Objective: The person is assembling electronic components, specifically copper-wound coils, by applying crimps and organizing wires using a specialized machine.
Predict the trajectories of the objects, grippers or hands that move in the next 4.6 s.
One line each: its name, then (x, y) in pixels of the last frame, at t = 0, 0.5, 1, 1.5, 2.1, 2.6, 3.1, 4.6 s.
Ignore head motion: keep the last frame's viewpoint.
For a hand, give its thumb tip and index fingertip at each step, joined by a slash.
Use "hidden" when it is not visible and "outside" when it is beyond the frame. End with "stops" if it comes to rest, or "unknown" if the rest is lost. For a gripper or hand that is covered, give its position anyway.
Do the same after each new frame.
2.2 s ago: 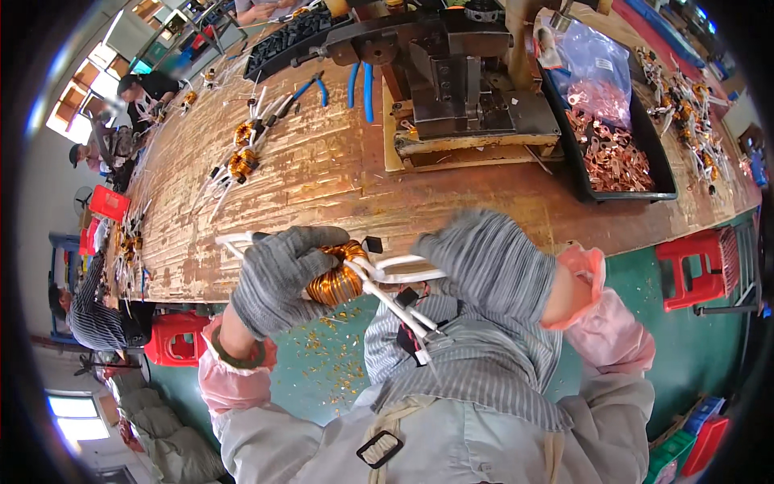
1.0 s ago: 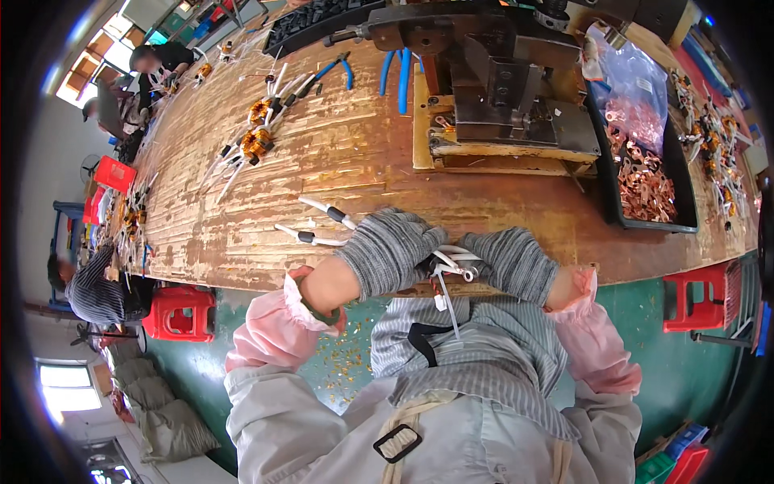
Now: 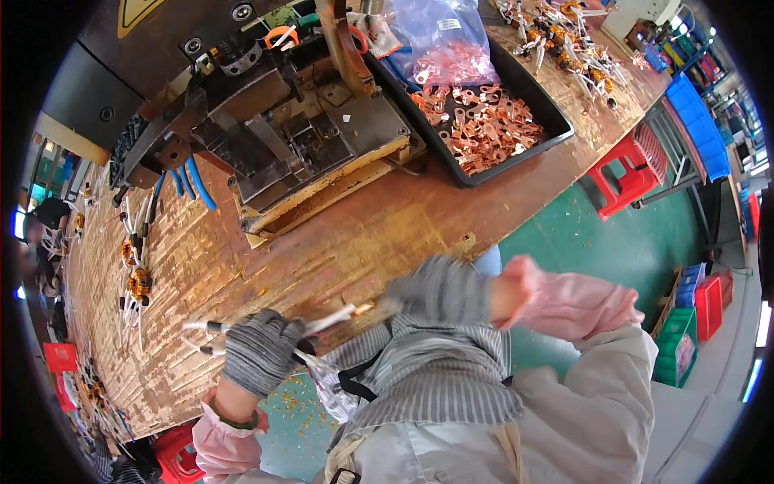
copper coil with white leads: (271, 342) (255, 315) (245, 319) (243, 319) (239, 320) (237, 315) (238, 316) (242, 322)
copper ring terminal: hidden hidden hidden hidden hidden (380, 230) (337, 243) (325, 263)
left hand: (294, 356)/(288, 332) (288, 315)/(281, 286) (285, 311)/(279, 286) (283, 314)/(279, 286) (280, 318)/(274, 282) (277, 304)/(269, 279) (274, 305)/(271, 282) (272, 324)/(268, 289)
right hand: (396, 296)/(399, 285) (456, 118)/(448, 107) (428, 155)/(426, 150) (340, 265)/(329, 238) (325, 265)/(333, 253) (381, 237)/(380, 216) (349, 237)/(340, 226) (333, 263)/(334, 256)

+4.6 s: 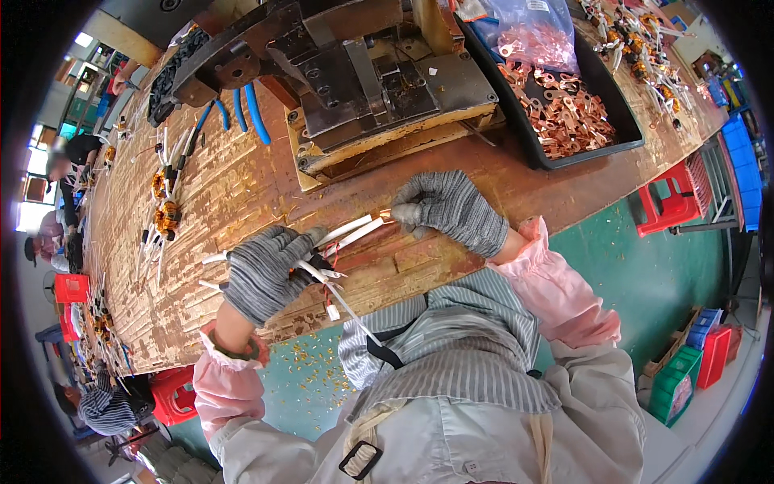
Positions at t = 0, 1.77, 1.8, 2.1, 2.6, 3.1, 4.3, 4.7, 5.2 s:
copper coil with white leads: (283, 263) (241, 176) (240, 177) (235, 180) (236, 182) (273, 249) (663, 54) hidden hidden
copper ring terminal: (388, 215) (380, 92) (378, 93) (372, 95) (373, 95) hidden hidden hidden hidden
left hand: (314, 271)/(319, 232) (267, 170)/(277, 126) (267, 171)/(277, 126) (264, 175)/(277, 129) (269, 171)/(276, 130) (304, 257)/(300, 225) (332, 267)/(324, 226) (263, 224)/(250, 200) (182, 205)/(171, 204)
right hand: (397, 217)/(398, 211) (396, 75)/(381, 74) (396, 75)/(383, 74) (453, 40)/(439, 40) (495, 52)/(496, 43) (385, 220)/(381, 187) (686, 87)/(682, 78) (571, 114)/(568, 104) (566, 111)/(564, 103)

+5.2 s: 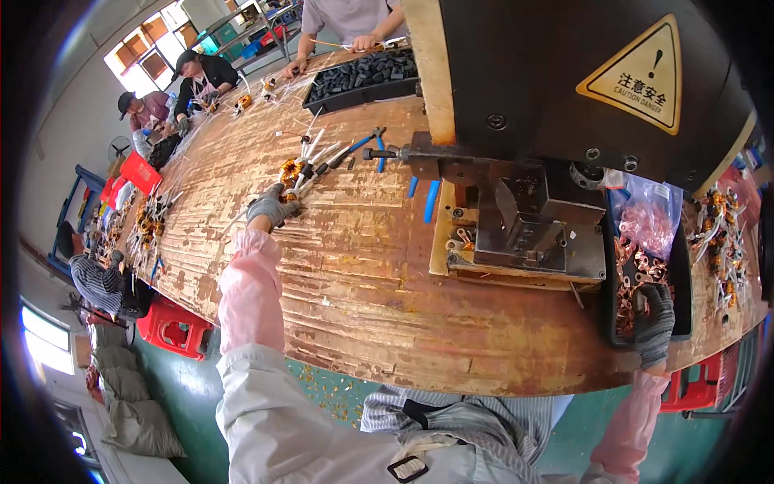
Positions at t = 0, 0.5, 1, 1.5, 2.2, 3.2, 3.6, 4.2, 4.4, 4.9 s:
copper coil with white leads: (285, 200) (331, 271) (336, 273) (336, 273) (337, 269) (355, 324) (390, 319) (385, 332) (393, 336) (394, 337)
copper coil with white leads: (293, 172) (293, 172) (295, 174) (281, 231) (278, 241) stops
left hand: (298, 204)/(286, 193) (329, 249)/(308, 233) (306, 184)/(289, 167) (278, 231)/(266, 217) (333, 266)/(335, 250) (336, 330)/(328, 301) (382, 346)/(373, 308) (411, 350)/(415, 323) (419, 353)/(425, 332) (419, 355)/(423, 337)
right hand: (643, 294)/(645, 286) (646, 294)/(648, 287) (648, 293)/(650, 294) (650, 292)/(650, 292) (645, 302)/(647, 293) (394, 380)/(388, 344) (428, 339)/(410, 339) (468, 352)/(466, 335) (466, 354)/(464, 340) (474, 368)/(489, 362)

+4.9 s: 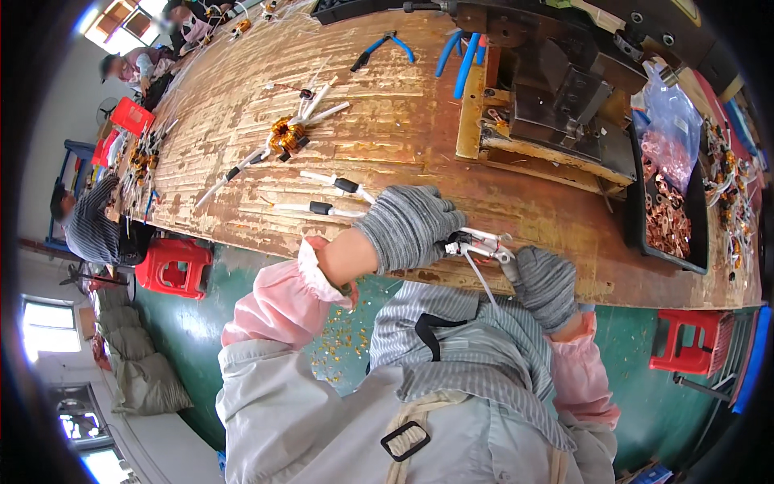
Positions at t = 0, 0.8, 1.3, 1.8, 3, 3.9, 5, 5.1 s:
copper coil with white leads: (417, 227) (406, 231) (402, 218) (398, 191) (389, 194) (383, 209) (397, 187) (400, 179)
copper ring terminal: hidden hidden hidden hidden (522, 205) (496, 230) (511, 219) (515, 215)
left hand: (448, 246)/(451, 225) (432, 250)/(448, 226) (429, 237)/(442, 216) (413, 209)/(438, 190) (420, 217)/(436, 195) (410, 228)/(430, 205) (421, 207)/(434, 185) (426, 200)/(440, 178)
right hand: (504, 267)/(518, 262) (559, 250)/(547, 264) (639, 190)/(646, 183) (652, 176)/(654, 165) (530, 212)/(533, 206) (520, 232)/(520, 225) (529, 227)/(517, 219) (535, 220)/(523, 210)

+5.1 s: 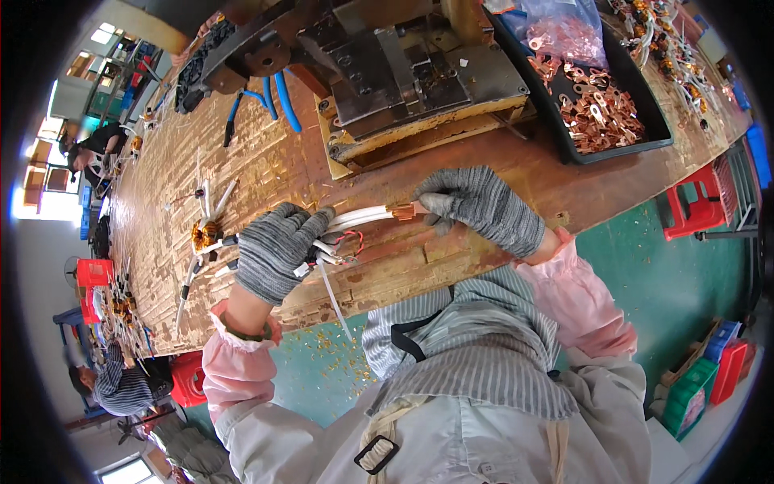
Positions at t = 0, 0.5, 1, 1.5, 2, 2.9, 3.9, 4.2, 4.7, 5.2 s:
copper coil with white leads: (284, 244) (258, 173) (261, 154) (262, 153) (257, 162) (273, 213) (310, 253) (305, 238) (259, 164) (246, 160)
copper ring terminal: (408, 211) (405, 116) (411, 90) (409, 81) (398, 91) (422, 174) (467, 201) (458, 184) (391, 92) (375, 89)
left hand: (324, 240)/(326, 213) (303, 176)/(308, 140) (292, 163)/(301, 125) (293, 158)/(296, 125) (299, 152)/(303, 121) (323, 212)/(324, 173) (356, 244)/(361, 214) (352, 227)/(356, 196) (294, 161)/(295, 140) (271, 149)/(274, 134)
right hand: (428, 206)/(417, 199) (439, 111)/(426, 102) (431, 81)/(421, 79) (428, 69)/(421, 68) (533, 44)/(535, 38) (453, 178)/(444, 169) (502, 185)/(488, 217) (493, 176)/(480, 183) (540, 91)/(543, 89) (546, 90)/(546, 90)

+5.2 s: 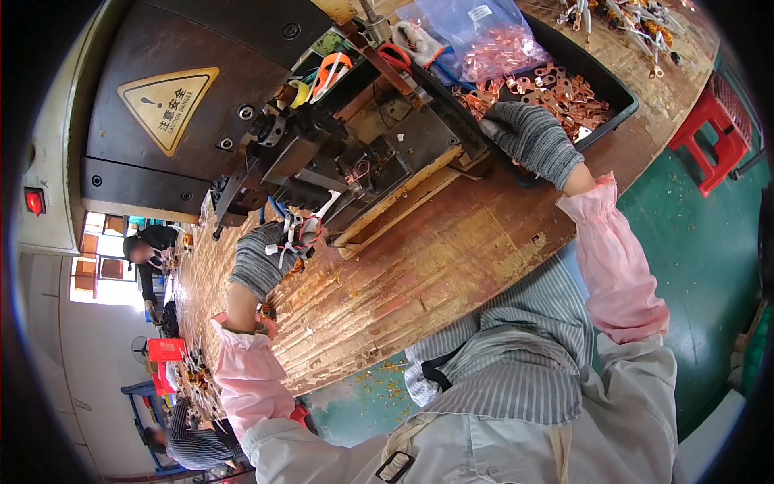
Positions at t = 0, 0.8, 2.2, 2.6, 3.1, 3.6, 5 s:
copper coil with white leads: (276, 254) (281, 259) (582, 232) outside hidden hidden hidden
copper coil with white leads: (259, 320) (259, 320) (259, 320) (259, 320) (259, 320) (260, 314) (325, 322)
copper ring terminal: (359, 171) (362, 189) hidden hidden hidden hidden hidden
left hand: (292, 242)/(292, 230) (301, 247)/(304, 243) (375, 388)/(371, 381) (359, 331)/(358, 325) (279, 300)/(262, 292) (274, 299)/(262, 300) (363, 307)/(349, 285)
right hand: (485, 123)/(492, 119) (498, 113)/(501, 102) (632, 271)/(621, 250) (675, 26)/(657, 17) (592, 91)/(587, 80) (578, 76)/(588, 78) (412, 304)/(404, 290)

